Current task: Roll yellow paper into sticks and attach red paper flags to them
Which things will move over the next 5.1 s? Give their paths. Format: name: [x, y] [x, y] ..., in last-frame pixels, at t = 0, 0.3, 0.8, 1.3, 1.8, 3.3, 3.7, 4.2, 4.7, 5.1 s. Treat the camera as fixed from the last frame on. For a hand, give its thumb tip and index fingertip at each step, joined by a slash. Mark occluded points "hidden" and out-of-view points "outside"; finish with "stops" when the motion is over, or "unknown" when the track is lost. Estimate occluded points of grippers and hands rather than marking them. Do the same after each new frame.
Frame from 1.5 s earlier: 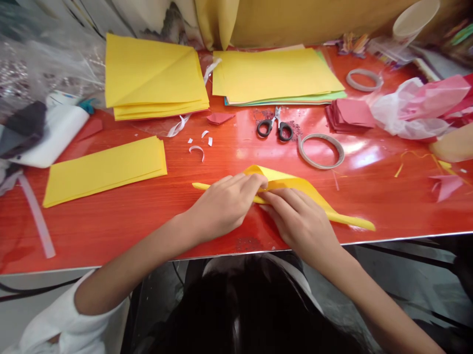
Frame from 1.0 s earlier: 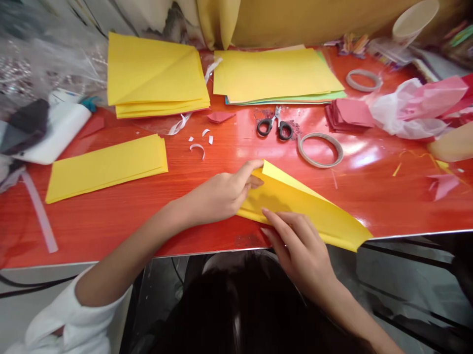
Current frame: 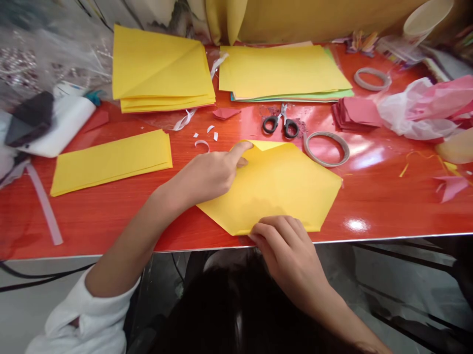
yellow paper sheet: [268, 189] [265, 185] [266, 185] [265, 185] [261, 176] [281, 189] [277, 190] [278, 199] [279, 205] [280, 206]
small white piece of tape: hidden hidden hidden hidden hidden hidden [299, 235] [321, 260] [330, 276] [325, 268]
left hand: [231, 167]/[251, 146] [230, 164]/[247, 142] [235, 161]/[251, 141] [239, 161]/[250, 140] [232, 157]/[241, 135] [293, 233]/[283, 219] [251, 220]/[256, 215] [256, 228]/[254, 223] [262, 233]/[264, 231] [268, 236]/[266, 233]
right hand: [257, 235]/[252, 234] [263, 239]/[251, 232] [267, 242]/[257, 240] [265, 246]/[261, 246] [263, 245]/[253, 232] [260, 225]/[252, 224] [263, 221]/[256, 212] [281, 237]/[270, 229] [282, 243]/[276, 237] [280, 238]/[275, 236]

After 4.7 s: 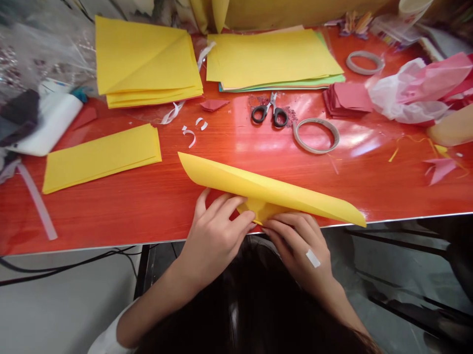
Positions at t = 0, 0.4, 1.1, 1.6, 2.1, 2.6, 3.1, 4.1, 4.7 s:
small white piece of tape: [313, 259] [309, 251] [312, 257] [309, 258] [309, 257] [307, 258] [305, 257] [305, 254] [305, 251]
left hand: [249, 222]/[252, 220] [255, 224]/[254, 222] [254, 227]/[254, 220] [255, 227]/[256, 218] [254, 227]/[259, 215] [253, 225]/[256, 217] [252, 224]/[258, 214] [250, 223]/[257, 212] [250, 222]/[252, 215]
right hand: [270, 231]/[263, 225] [268, 226]/[263, 224] [270, 226]/[265, 222] [274, 226]/[267, 217] [276, 226]/[266, 218] [273, 225]/[264, 216] [273, 225]/[266, 219] [275, 223]/[266, 215] [276, 222]/[267, 217]

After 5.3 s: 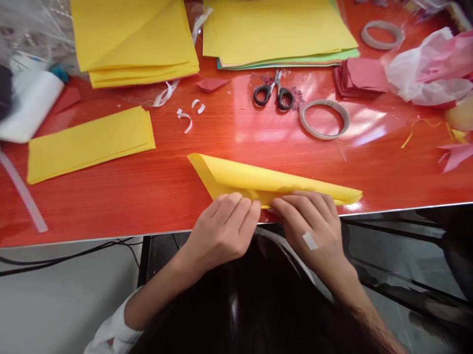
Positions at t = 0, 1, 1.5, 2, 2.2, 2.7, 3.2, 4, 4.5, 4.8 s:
yellow paper sheet: [266, 183] [264, 184] [260, 182] [261, 184] [262, 181] [261, 181] [263, 184] [254, 136] [251, 141] [253, 147]
small white piece of tape: [310, 241] [311, 239] [308, 242] [308, 239] [311, 240] [311, 242] [311, 236] [316, 209] [304, 189] [305, 220]
left hand: [252, 213]/[255, 200] [251, 212]/[255, 201] [251, 210]/[254, 203] [252, 212]/[254, 201] [253, 213]/[256, 202] [251, 210]/[253, 204] [247, 211]/[247, 203] [214, 154]/[223, 136] [231, 119]/[245, 107] [243, 116]/[249, 110]
right hand: [279, 210]/[271, 205] [280, 210]/[272, 206] [277, 214]/[265, 203] [281, 211]/[267, 203] [281, 212]/[267, 206] [278, 213]/[265, 202] [280, 209]/[266, 205] [272, 194]/[277, 159] [271, 185]/[266, 176] [267, 210]/[262, 195]

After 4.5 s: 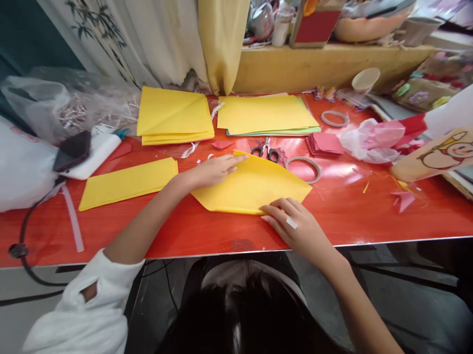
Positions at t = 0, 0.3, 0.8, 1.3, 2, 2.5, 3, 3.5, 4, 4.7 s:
yellow paper sheet: [251, 185] [253, 189] [259, 194] [256, 188] [258, 184] [269, 191] stops
small white piece of tape: [291, 222] [294, 248] [299, 257] [296, 236] [293, 231] [294, 232] [296, 229] stops
left hand: [237, 169]/[247, 161] [245, 167]/[249, 162] [251, 177]/[251, 176] [257, 217]/[257, 217] [257, 214]/[258, 213] [261, 209]/[256, 210] stops
right hand: [267, 218]/[263, 211] [265, 239]/[260, 226] [267, 242]/[259, 232] [267, 223]/[263, 212] [271, 216]/[265, 213] [268, 217]/[264, 213] [272, 214]/[269, 218] [270, 215]/[266, 211] stops

